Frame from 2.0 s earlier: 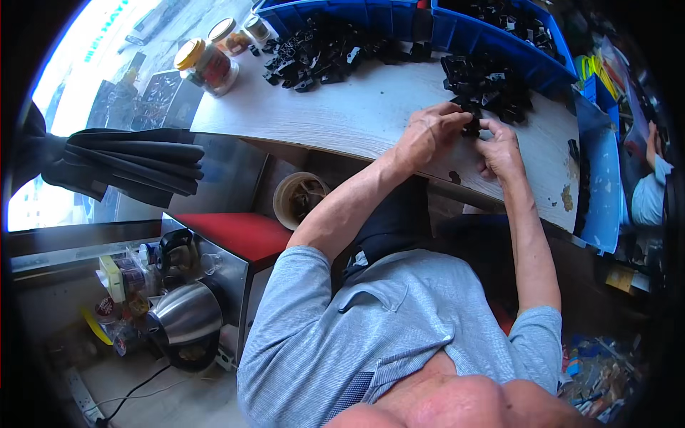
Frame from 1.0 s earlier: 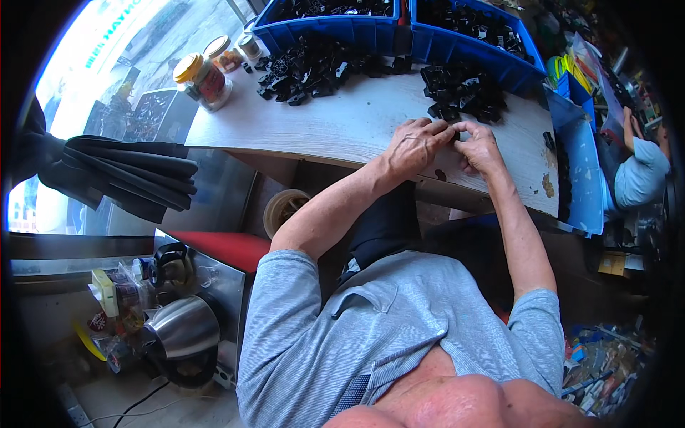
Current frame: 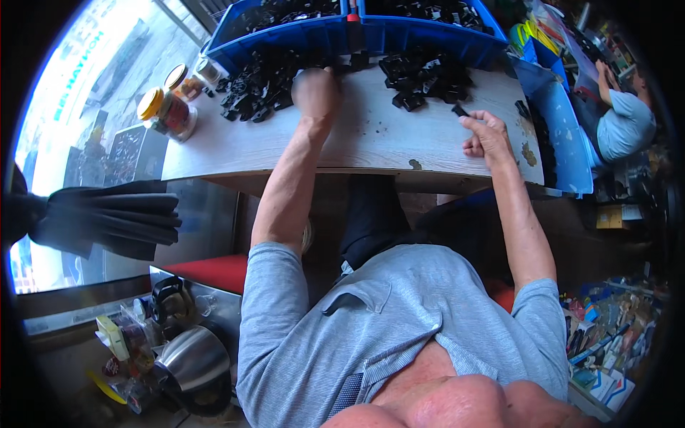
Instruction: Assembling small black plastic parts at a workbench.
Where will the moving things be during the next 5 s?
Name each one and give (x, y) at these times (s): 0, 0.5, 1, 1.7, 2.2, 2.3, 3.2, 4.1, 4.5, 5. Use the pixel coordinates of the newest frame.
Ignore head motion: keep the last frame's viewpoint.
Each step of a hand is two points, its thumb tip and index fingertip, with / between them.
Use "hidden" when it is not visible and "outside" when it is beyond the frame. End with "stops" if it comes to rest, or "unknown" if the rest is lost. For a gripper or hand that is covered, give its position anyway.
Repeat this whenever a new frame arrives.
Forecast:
black plastic housing: (459, 110) (493, 114) (522, 119) stops
small black plastic insert: hidden hidden (350, 93) (348, 88) (372, 104) (374, 104) (399, 106) (433, 122) hidden hidden
black plastic housing: hidden hidden (448, 94) (450, 108) (440, 116) (437, 119) (433, 123) (438, 125) stops
left hand: (336, 81)/(328, 72) (351, 110)/(352, 100) (343, 95)/(343, 89) (347, 94)/(342, 86) (377, 120)/(371, 114) (380, 123)/(373, 114) (389, 119)/(390, 109) (420, 128)/(435, 116) (420, 135)/(439, 118) (417, 146)/(440, 114)
right hand: (461, 118)/(468, 114) (491, 105)/(497, 105) (446, 98)/(455, 94) (451, 114)/(459, 106) (444, 123)/(447, 117) (441, 126)/(445, 120) (437, 132)/(439, 122) stops

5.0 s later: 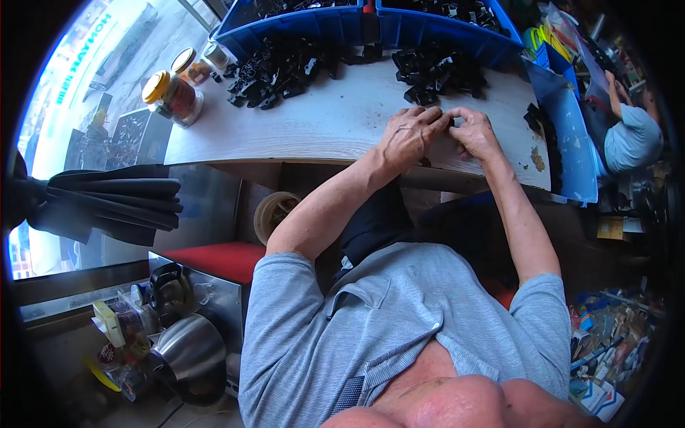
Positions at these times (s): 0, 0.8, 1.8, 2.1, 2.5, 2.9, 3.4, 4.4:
black plastic housing: (451, 122) (449, 125) (445, 117) (460, 110) (531, 110) stops
small black plastic insert: hidden hidden (352, 57) (358, 76) (352, 81) (355, 86) (353, 83) (371, 92)
black plastic housing: hidden hidden hidden hidden hidden (473, 92) (476, 104) (451, 107)
left hand: (426, 142)/(451, 112) (429, 146)/(448, 115) (358, 74)/(360, 67) (357, 93)/(363, 80) (344, 101)/(348, 75) (346, 100)/(349, 80) (348, 91)/(346, 80) (366, 99)/(365, 85)
right hand: (449, 129)/(445, 117) (447, 132)/(443, 121) (441, 128)/(448, 120) (455, 118)/(460, 116) (526, 109)/(530, 112) (476, 89)/(479, 92) (477, 108)/(481, 113) (463, 116)/(465, 111)

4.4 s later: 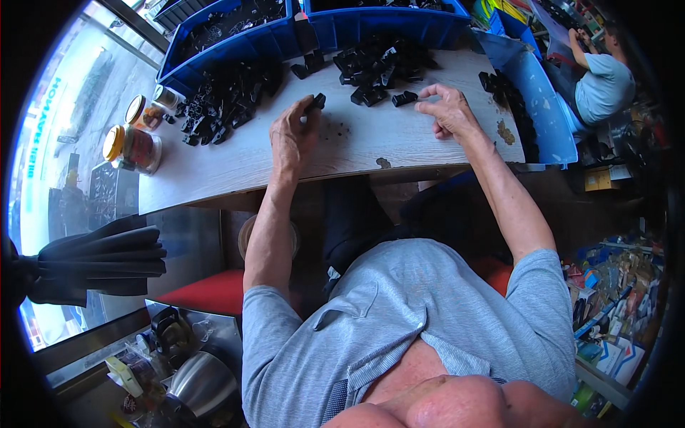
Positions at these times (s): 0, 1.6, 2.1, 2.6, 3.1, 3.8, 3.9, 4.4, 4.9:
small black plastic insert: (318, 102) (396, 112) hidden hidden hidden hidden hidden hidden hidden
black plastic housing: (405, 98) (403, 114) (408, 116) (407, 113) (401, 117) (398, 116) stops
left hand: (315, 110)/(311, 96) (386, 119)/(397, 105) (386, 128)/(405, 107) (384, 136)/(403, 105) (381, 142)/(396, 111) (379, 132)/(393, 108) (380, 131)/(389, 108) (381, 138)/(386, 114) (333, 88)/(334, 71)
right hand: (419, 105)/(421, 99) (407, 122)/(399, 108) (408, 126)/(400, 113) (407, 121)/(398, 109) (405, 125)/(393, 111) (401, 124)/(391, 108) (401, 124)/(391, 109) (396, 126)/(391, 109) (398, 125)/(401, 113)

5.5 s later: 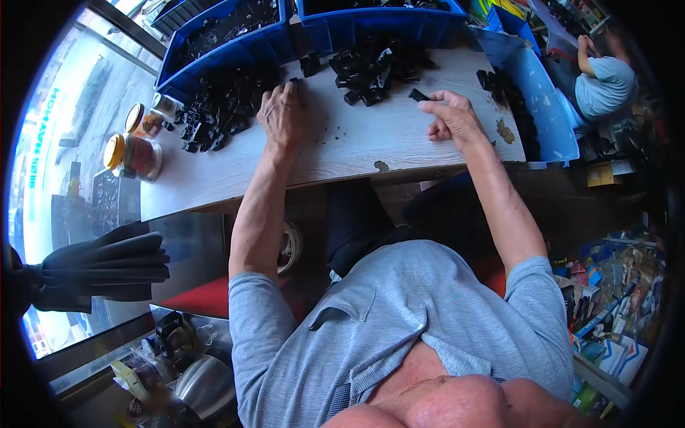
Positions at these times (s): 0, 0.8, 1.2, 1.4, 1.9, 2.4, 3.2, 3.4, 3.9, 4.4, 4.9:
small black plastic insert: (294, 82) (303, 95) (305, 87) (302, 89) (319, 97) (406, 114) hidden hidden hidden hidden hidden
black plastic housing: hidden hidden (428, 67) (428, 66) (430, 80) (418, 116) (420, 118) (417, 118) (409, 111) (481, 81) hidden
small black plastic insert: hidden hidden hidden hidden hidden hidden hidden hidden (254, 124) (288, 111) (301, 111)
left hand: (298, 95)/(295, 86) (296, 100)/(294, 95) (302, 97)/(300, 88) (295, 96)/(293, 89) (316, 107)/(317, 92) (398, 120)/(404, 105) (402, 131)/(417, 114) (399, 132)/(411, 115) (254, 132)/(250, 117) (296, 126)/(300, 112) (293, 127)/(298, 102)
right hand: (419, 104)/(425, 100) (463, 71)/(472, 71) (427, 61)/(431, 65) (431, 71)/(435, 74) (429, 88)/(436, 79) (421, 126)/(418, 114) (419, 124)/(415, 115) (416, 125)/(413, 115) (414, 118)/(418, 111) (479, 79)/(483, 79) (415, 81)/(423, 71)

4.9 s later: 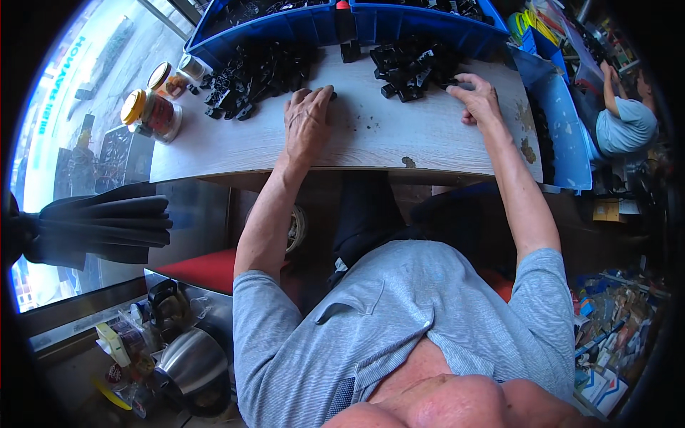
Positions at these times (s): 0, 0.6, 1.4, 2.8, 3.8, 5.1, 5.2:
small black plastic insert: (332, 95) (321, 94) (335, 101) (419, 114) hidden hidden hidden
black plastic housing: (458, 85) (440, 100) (439, 103) (424, 116) (426, 110) (522, 100) (522, 100)
left hand: (321, 109)/(330, 86) (318, 94)/(315, 85) (326, 106)/(326, 95) (407, 122)/(421, 110) (288, 88)/(290, 69) (346, 113)/(349, 93) (356, 116)/(360, 95)
right hand: (448, 86)/(456, 77) (440, 109)/(451, 111) (436, 109)/(441, 98) (427, 125)/(419, 110) (423, 116)/(429, 106) (407, 105)/(414, 100) (408, 105)/(413, 103)

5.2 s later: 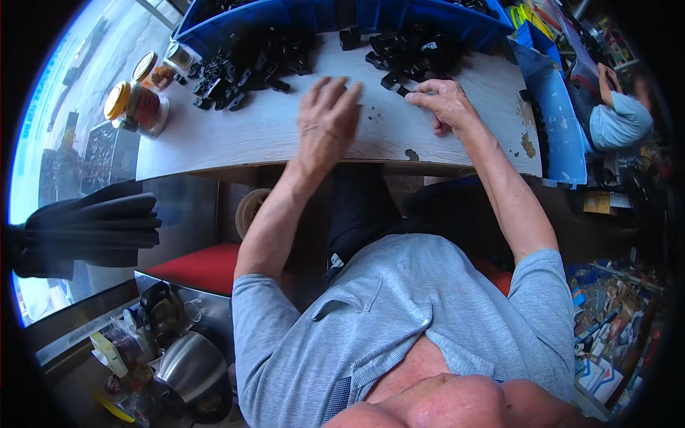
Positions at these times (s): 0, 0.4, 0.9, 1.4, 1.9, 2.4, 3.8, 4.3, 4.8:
small black plastic insert: hidden (335, 94) (348, 91) (400, 100) hidden hidden hidden hidden hidden
black plastic housing: (406, 92) (405, 102) (399, 97) (408, 100) (413, 104) (412, 102) hidden (526, 106) (526, 106)
small black plastic insert: hidden hidden hidden hidden hidden hidden (319, 91) (323, 95) (376, 102)
black plastic housing: hidden hidden hidden hidden hidden hidden hidden (436, 75) (433, 95)
left hand: (357, 106)/(362, 84) (396, 106)/(396, 94) (344, 105)/(346, 88) (391, 104)/(402, 91) (393, 113)/(412, 97) (392, 115)/(408, 97) (308, 108)/(314, 83) (318, 106)/(318, 87) (373, 111)/(368, 91)
right hand: (410, 96)/(415, 94) (404, 98)/(408, 105) (401, 106)/(406, 90) (412, 110)/(406, 95) (413, 113)/(405, 100) (412, 113)/(403, 99) (495, 90)/(499, 92) (437, 71)/(442, 75) (437, 101)/(441, 103)

